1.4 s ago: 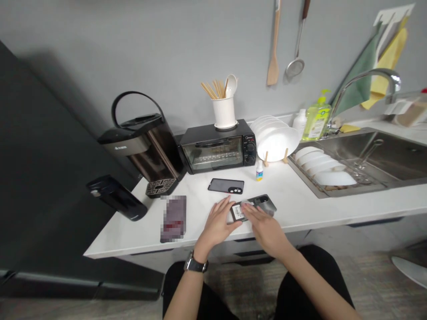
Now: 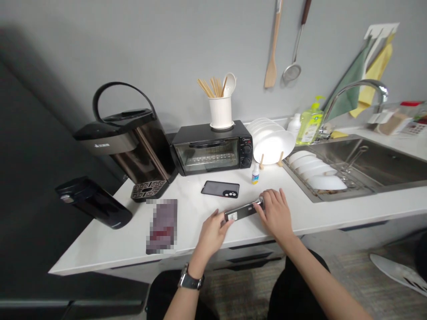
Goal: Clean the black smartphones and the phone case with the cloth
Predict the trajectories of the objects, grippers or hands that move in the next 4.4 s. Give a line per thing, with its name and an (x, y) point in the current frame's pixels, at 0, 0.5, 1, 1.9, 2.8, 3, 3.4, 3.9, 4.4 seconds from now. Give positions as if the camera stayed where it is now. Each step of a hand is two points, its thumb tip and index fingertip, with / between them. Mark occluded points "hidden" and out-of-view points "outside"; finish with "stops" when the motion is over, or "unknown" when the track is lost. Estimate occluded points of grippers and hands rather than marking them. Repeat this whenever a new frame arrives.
left hand: (232, 220)/(232, 223) (232, 219)/(233, 218) (231, 219)/(230, 220) (222, 224)/(225, 227) (232, 219)/(231, 222) (225, 222)/(230, 223) (232, 219)/(230, 224) stops
right hand: (249, 205)/(252, 199) (254, 195)/(256, 204) (244, 200)/(248, 203) (209, 220)/(216, 220) (254, 198)/(256, 206) (225, 208)/(227, 213) (248, 198)/(248, 203) (256, 196)/(253, 200) (246, 202)/(246, 207)

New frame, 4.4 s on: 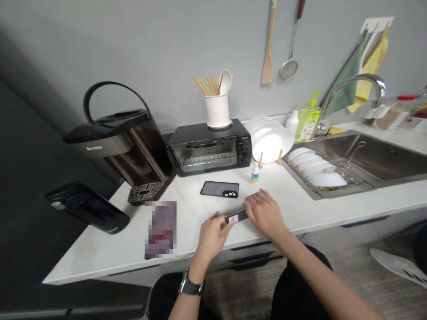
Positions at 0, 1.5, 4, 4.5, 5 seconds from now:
black smartphone with white sticker: (242, 214) (234, 206) hidden hidden hidden
small pale grey cleaning cloth: hidden (248, 196) (234, 201) hidden hidden
left hand: (232, 221)/(230, 229) (234, 209)/(234, 208) (246, 211)/(248, 213) unknown
right hand: (248, 202)/(247, 206) (252, 193)/(237, 201) (232, 200)/(233, 195) (228, 201)/(229, 202) (231, 207)/(231, 207)

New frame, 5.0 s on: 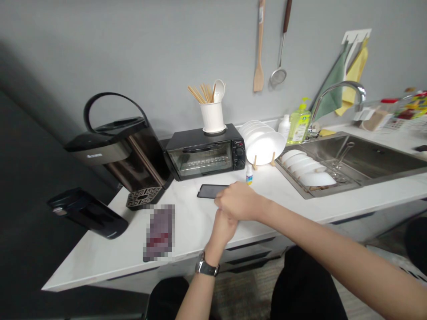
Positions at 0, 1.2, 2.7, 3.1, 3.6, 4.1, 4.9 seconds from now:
right hand: (225, 208)/(225, 207) (219, 200)/(220, 203) (235, 204)/(240, 213) (265, 194)/(256, 196) (222, 228)/(222, 207) (214, 231)/(214, 208) (236, 213)/(236, 199)

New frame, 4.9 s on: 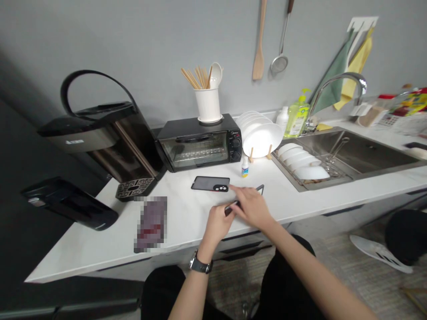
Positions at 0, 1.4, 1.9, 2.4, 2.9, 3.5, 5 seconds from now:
black smartphone with white sticker: (244, 200) (240, 204) (242, 202) (244, 201) (241, 200) (241, 203) (229, 201)
small pale grey cleaning cloth: hidden (249, 190) (241, 197) (232, 204) (234, 198) (248, 190) hidden
left hand: (236, 208)/(237, 214) (238, 207)/(237, 215) (238, 207)/(236, 213) (231, 213)/(231, 219) (233, 209)/(235, 213) (240, 207)/(239, 213) (235, 200)/(235, 206)
right hand: (230, 205)/(230, 191) (244, 187)/(245, 192) (246, 189)/(246, 185) (228, 199)/(223, 192) (233, 193)/(232, 194) (247, 184)/(248, 192) (220, 186)/(224, 190)

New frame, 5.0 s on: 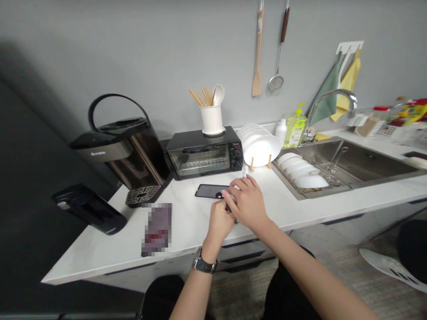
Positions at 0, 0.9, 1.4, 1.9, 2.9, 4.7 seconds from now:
right hand: (222, 193)/(225, 196) (225, 199)/(240, 193) (228, 202)/(235, 194) (228, 202)/(246, 190) (226, 199)/(237, 193) (218, 206)/(221, 202)

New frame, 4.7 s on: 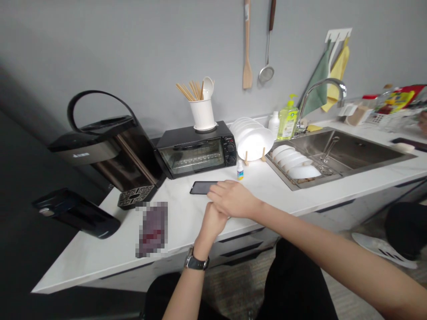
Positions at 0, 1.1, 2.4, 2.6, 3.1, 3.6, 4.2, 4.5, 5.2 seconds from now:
black smartphone with white sticker: hidden (237, 185) (232, 213) (234, 212) (230, 211) (231, 212) (232, 214) (236, 212) (235, 211)
small pale grey cleaning cloth: hidden hidden (237, 209) (221, 212) (239, 204) (243, 205) (242, 208) (217, 216) (215, 220)
left hand: (229, 205)/(227, 213) (230, 208)/(232, 210) (234, 229)/(223, 196) (222, 228)/(212, 198) (222, 227)/(210, 196) (223, 227)/(211, 196) (224, 227)/(211, 197) (221, 226)/(212, 197) (218, 227)/(213, 198)
right hand: (212, 202)/(216, 197) (216, 202)/(216, 206) (244, 215)/(237, 201) (220, 228)/(221, 206) (236, 219)/(237, 199) (243, 223)/(243, 202) (245, 224)/(241, 206) (212, 240)/(215, 214) (208, 248)/(208, 223)

